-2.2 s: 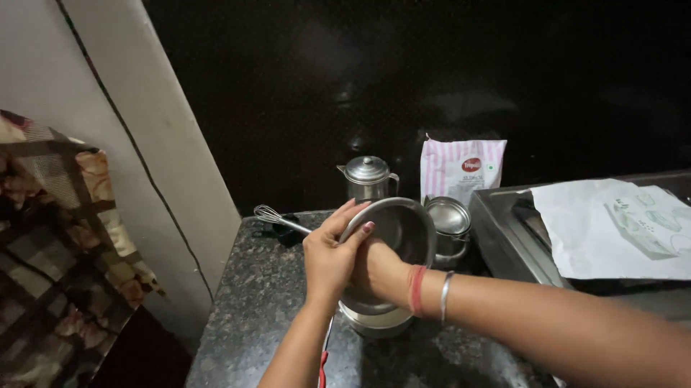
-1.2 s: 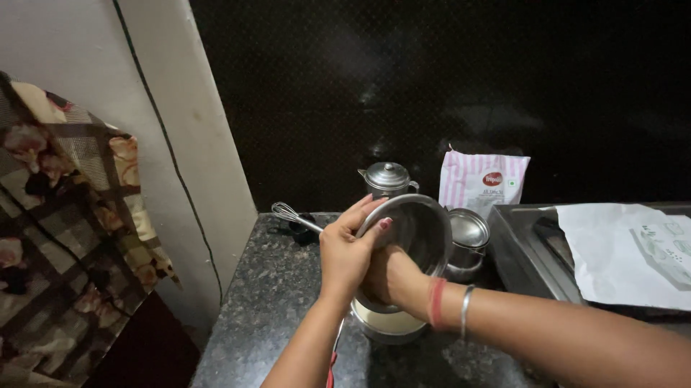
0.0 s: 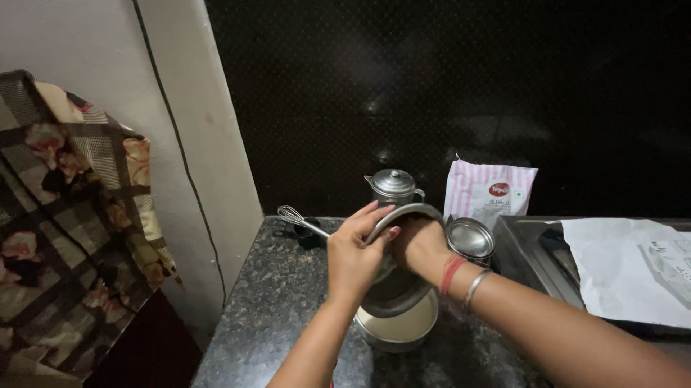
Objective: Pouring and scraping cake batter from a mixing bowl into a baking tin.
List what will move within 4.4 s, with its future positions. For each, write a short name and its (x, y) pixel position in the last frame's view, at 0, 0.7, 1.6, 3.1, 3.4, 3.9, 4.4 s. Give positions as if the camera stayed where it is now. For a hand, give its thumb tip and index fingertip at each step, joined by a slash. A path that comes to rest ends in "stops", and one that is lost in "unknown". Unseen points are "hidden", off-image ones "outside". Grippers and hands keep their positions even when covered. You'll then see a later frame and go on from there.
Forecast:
steel mixing bowl: (397, 259) (394, 255) (354, 254) (357, 262) (357, 262) (358, 256) (370, 249)
left hand: (395, 232)/(390, 210) (400, 247)/(395, 252) (346, 237)/(349, 227) (338, 237)/(332, 220) (338, 238)/(330, 220) (337, 234)/(331, 216) (351, 222)/(346, 203)
right hand: (397, 240)/(397, 237) (381, 251)/(371, 253) (396, 300)/(409, 301) (425, 337)/(424, 330) (420, 316)/(429, 316) (399, 271)/(392, 246) (381, 294)/(381, 291)

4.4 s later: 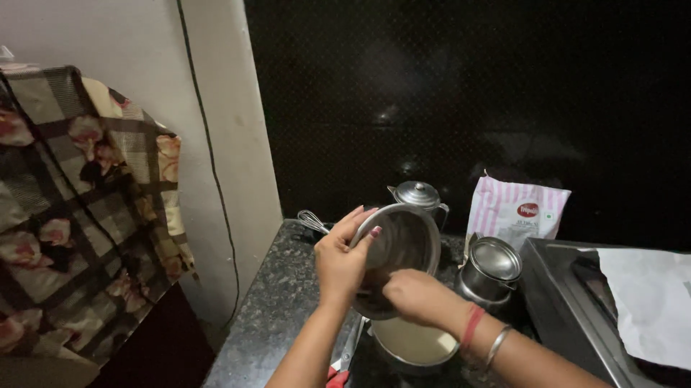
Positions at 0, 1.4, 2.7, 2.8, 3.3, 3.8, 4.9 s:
steel mixing bowl: (393, 260) (362, 255) (409, 268) (409, 270) (415, 287) (404, 268) (389, 245)
left hand: (376, 231)/(371, 211) (350, 229)/(345, 214) (403, 237)/(399, 219) (408, 241)/(406, 225) (420, 258)/(421, 258) (383, 235)/(379, 218) (404, 233)/(397, 241)
right hand: (397, 305)/(397, 302) (417, 287)/(400, 277) (382, 274)/(381, 260) (394, 271)/(387, 256) (398, 259)/(389, 262) (383, 284)/(383, 281) (380, 260)/(370, 250)

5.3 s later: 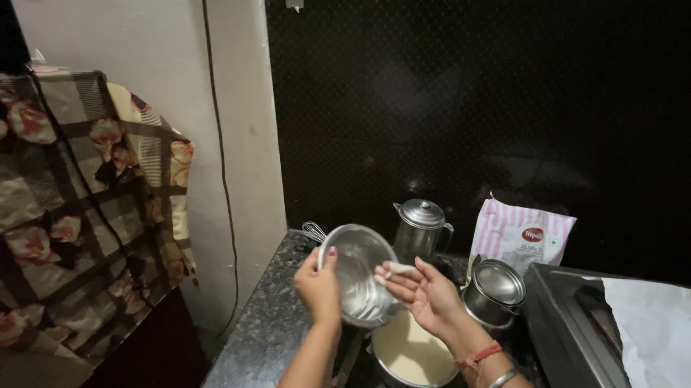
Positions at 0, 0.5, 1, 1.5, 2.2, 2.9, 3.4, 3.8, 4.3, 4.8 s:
steel mixing bowl: (360, 275) (332, 279) (325, 284) (323, 279) stops
round metal baking tin: (416, 350) (416, 350) (416, 350) (416, 350) (417, 336) (419, 331) (416, 329) (416, 327) (411, 329) (408, 323)
left hand: (336, 250)/(330, 244) (299, 262)/(301, 278) (291, 270)/(293, 292) (304, 262)/(284, 261) (380, 304)/(381, 308) (389, 294)/(386, 302) (385, 295)/(384, 298) (380, 302)/(383, 289) (391, 304)/(393, 279) (400, 302)/(386, 280)
right hand: (418, 259)/(387, 265) (404, 289)/(409, 298) (416, 301)/(420, 317) (430, 308)/(420, 316) (421, 348)/(417, 320) (455, 366)/(448, 357) (445, 325)/(451, 332) (453, 335)/(457, 310) (419, 320)/(423, 288) (417, 316)/(427, 285)

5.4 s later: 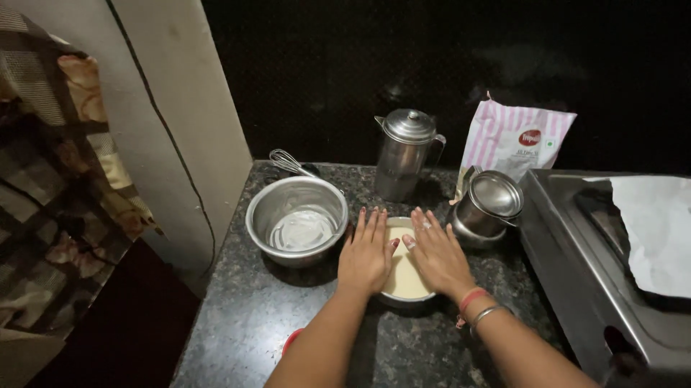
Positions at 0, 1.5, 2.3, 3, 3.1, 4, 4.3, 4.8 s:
left hand: (395, 240)/(382, 211) (389, 237)/(372, 211) (363, 218)/(368, 214) (394, 217)/(377, 194) (396, 216)/(378, 194) (396, 217)/(379, 200) (396, 217)/(380, 202) (372, 215)/(369, 203)
right hand: (409, 241)/(416, 212) (412, 237)/(419, 207) (454, 210)/(441, 196) (416, 219)/(416, 192) (414, 223)/(415, 196) (411, 225)/(412, 199) (412, 224)/(412, 199) (431, 212)/(425, 197)

